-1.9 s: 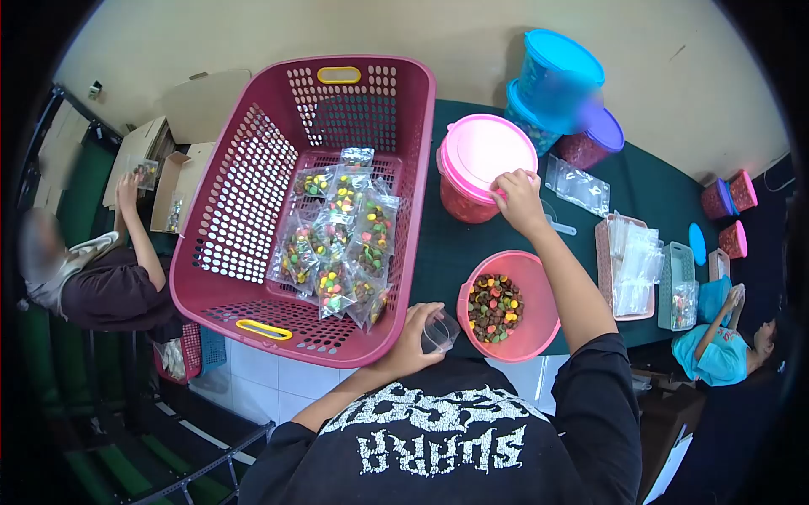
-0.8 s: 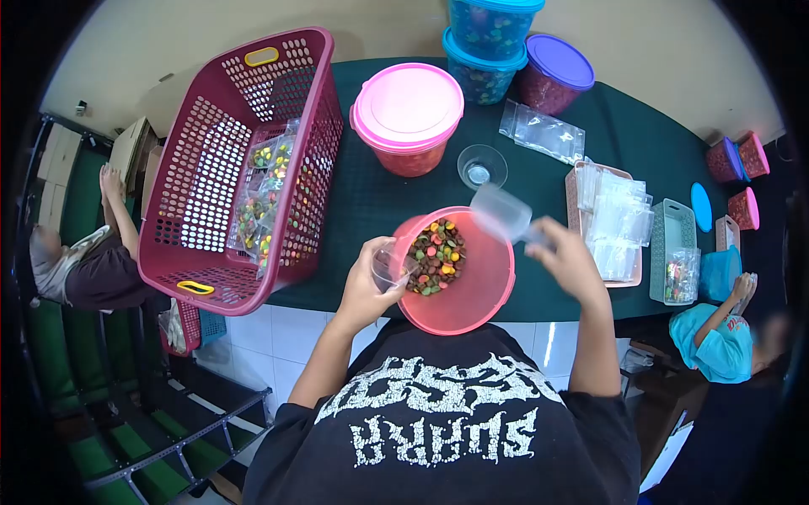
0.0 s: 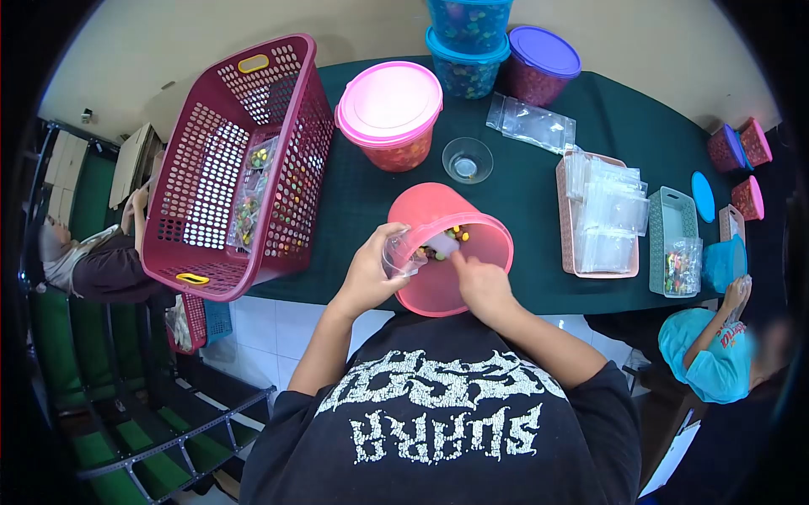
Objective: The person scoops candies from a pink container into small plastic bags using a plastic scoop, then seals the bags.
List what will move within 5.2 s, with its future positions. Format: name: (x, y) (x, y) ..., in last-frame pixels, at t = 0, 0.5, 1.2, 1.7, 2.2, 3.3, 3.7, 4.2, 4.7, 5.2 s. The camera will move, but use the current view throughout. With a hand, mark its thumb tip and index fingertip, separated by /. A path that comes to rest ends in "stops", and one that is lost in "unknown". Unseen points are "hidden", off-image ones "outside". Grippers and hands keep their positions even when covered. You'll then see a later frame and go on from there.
pink candy container: (449, 249) (450, 245) (440, 242) (427, 243) stops
translucent plastic scoop: (445, 246) (449, 256) (437, 231) (471, 243) (471, 254) (406, 290) (417, 299) (428, 261) (441, 260) (440, 232)
small clear zip bag: (399, 256) (400, 248) (373, 250) (365, 270) (407, 268) (390, 310) (386, 321) (351, 293) (348, 250) (359, 246)
left hand: (412, 274)/(404, 231) (410, 267)/(403, 223) (391, 256)/(377, 219) (381, 265)/(366, 236) (411, 288)/(392, 236) (406, 293)/(474, 255) (420, 328)/(461, 294) (370, 303)/(397, 269) (371, 235)/(362, 212) (381, 242)/(374, 217)
right hand: (464, 272)/(460, 259) (462, 277)/(464, 271) (458, 241)/(450, 248) (500, 235)/(511, 254) (502, 238)/(515, 251) (433, 255)/(457, 234) (473, 284)/(476, 275) (465, 258)/(477, 245) (457, 277)/(470, 271) (461, 255)/(463, 249)

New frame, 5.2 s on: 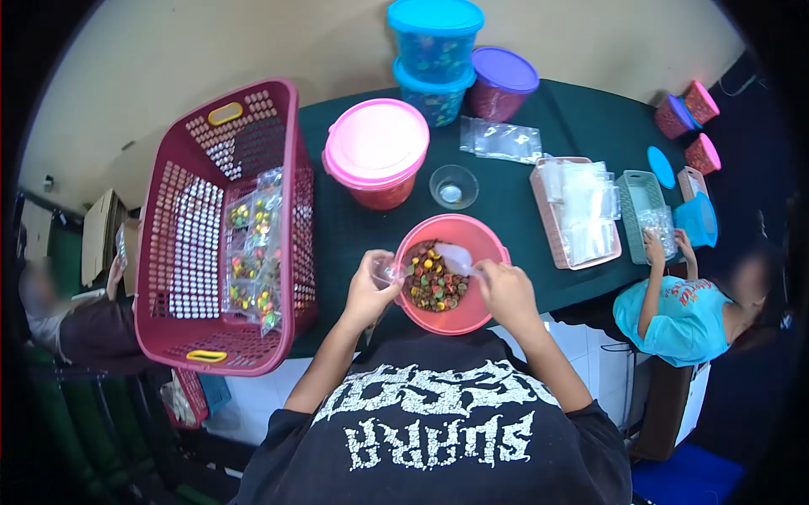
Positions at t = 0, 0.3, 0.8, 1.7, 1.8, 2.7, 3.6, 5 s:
pink candy container: (451, 273) (446, 272) (448, 274) (425, 256) (425, 256) (425, 256) (425, 256) (440, 271)
translucent plastic scoop: (458, 260) (449, 251) (452, 265) (437, 254) (439, 254) (387, 296) (451, 244) (417, 284)
small clear zip bag: (382, 289) (391, 277) (387, 279) (366, 280) (363, 279) (376, 326) (360, 289) (382, 286)
left hand: (402, 281)/(390, 259) (407, 285)/(398, 258) (404, 286)/(395, 258) (385, 280)/(371, 253) (380, 278)/(367, 254) (401, 320)/(427, 278) (386, 279)/(373, 245) (399, 287)/(394, 259)
right hand: (481, 277)/(481, 271) (468, 275)/(465, 262) (468, 286)/(468, 278) (475, 268)/(463, 263) (479, 262)/(468, 261) (404, 290)/(399, 268) (483, 218)/(490, 213) (438, 293)/(436, 290)

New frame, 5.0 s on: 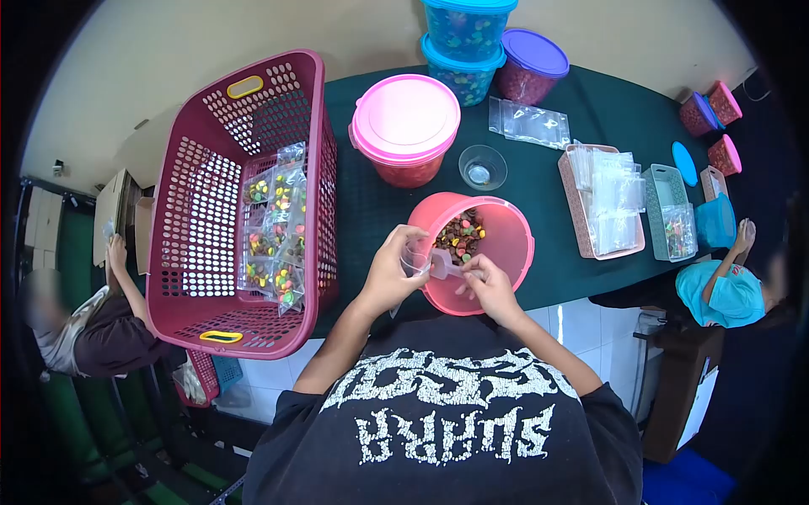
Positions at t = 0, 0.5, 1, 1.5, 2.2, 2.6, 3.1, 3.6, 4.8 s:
round pink lid: (406, 115) (406, 115) (406, 115) (406, 115) (406, 115) (406, 115) (406, 115) (406, 115) (449, 236)
pink candy container: (470, 252) (450, 242) stops
translucent plastic scoop: (445, 265) (460, 230) (474, 238) (445, 277) (407, 270) (538, 161) (493, 175) hidden (485, 175)
small clear zip bag: (411, 265) (386, 268) (396, 263) (418, 310) (395, 308) (401, 285) (387, 274) (381, 270) (369, 279)
left hand: (429, 267)/(425, 237) (406, 256)/(394, 228) (407, 268)/(390, 229) (455, 307)/(454, 247) (410, 311)/(460, 268) (428, 283)/(442, 240) (406, 265)/(397, 230) (397, 259)/(383, 226) (381, 270)/(358, 230)
right hand: (467, 275)/(465, 272) (512, 239)/(510, 236) (537, 225)/(536, 224) (496, 214)/(506, 194) (481, 239)/(482, 228) (605, 150)/(612, 143) (518, 183)/(523, 182) (466, 157)/(468, 136) (521, 260)/(506, 255)

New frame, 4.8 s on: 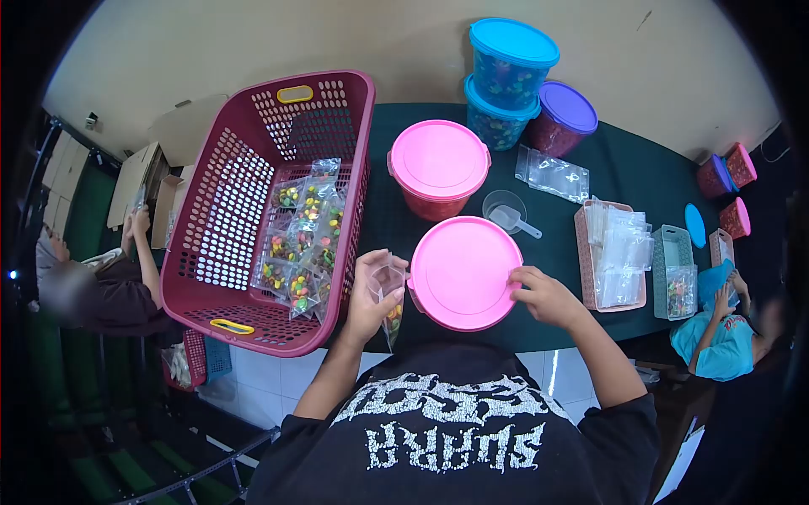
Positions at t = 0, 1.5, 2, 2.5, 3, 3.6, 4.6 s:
small clear zip bag: (389, 299) (438, 303) (428, 299) (443, 294) (445, 309) (442, 307) (439, 304)
left hand: (403, 292)/(387, 253) (439, 299)/(432, 296) (412, 292)/(407, 297) (407, 279)/(383, 264) (442, 292)/(441, 286) (446, 304)/(437, 299) (397, 256)/(403, 248)
right hand: (529, 302)/(516, 297) (448, 305)/(449, 296) (451, 298)/(452, 292) (476, 279)/(470, 280) (454, 296)/(472, 269) (450, 301)/(453, 295) (428, 343)/(433, 308)

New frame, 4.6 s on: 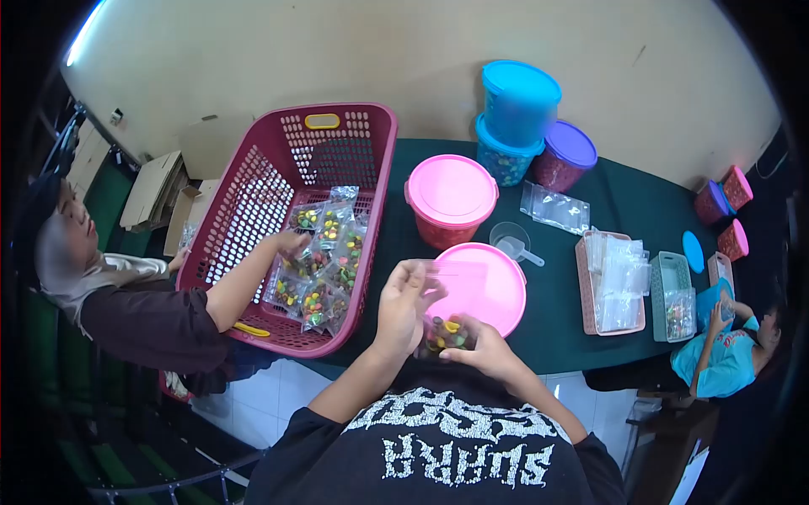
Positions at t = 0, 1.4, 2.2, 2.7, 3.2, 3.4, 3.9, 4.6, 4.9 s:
small clear zip bag: (453, 313) (493, 343) (344, 271) (307, 263) (315, 263) (314, 263) (305, 285) (305, 285) hidden
left hand: (417, 268)/(423, 262) (512, 383)/(503, 362) (286, 319)/(284, 294) (235, 274)/(243, 248) (232, 268)/(248, 246) (231, 267)/(248, 245) (225, 269)/(235, 244) (331, 355)/(343, 345) (500, 356)/(512, 352)
right hand: (441, 351)/(445, 321) (518, 374)/(506, 362) (305, 303)/(309, 268) (285, 243)/(286, 237) (291, 238)/(298, 228) (285, 239)/(299, 231) (297, 227)/(316, 222) (437, 340)/(433, 323) (559, 373)/(553, 368)

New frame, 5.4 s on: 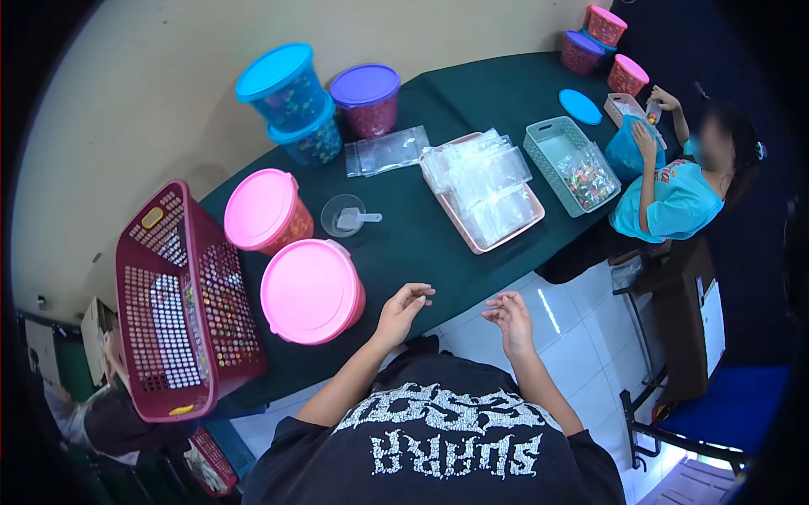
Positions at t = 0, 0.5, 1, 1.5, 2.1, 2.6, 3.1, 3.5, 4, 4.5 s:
small clear zip bag: hidden hidden (488, 178) (487, 180) (513, 152) (483, 206) (371, 335) (347, 363) (342, 339) (326, 331)
left hand: (422, 299)/(429, 289) (439, 265)/(440, 254) (469, 222)/(459, 215) (469, 211)/(455, 211) (476, 207)/(455, 204) (523, 240)/(430, 192) (406, 324)/(342, 306) (375, 361)/(337, 332) (365, 342)/(325, 317) (357, 340)/(324, 309)
right hand: (506, 299)/(500, 297) (525, 248)/(518, 248) (532, 188)/(534, 183) (517, 180)/(519, 176) (541, 153)/(535, 163) (498, 197)/(499, 213) (408, 278)/(409, 282) (360, 359)/(361, 344) (354, 322)/(360, 312) (339, 316)/(331, 291)

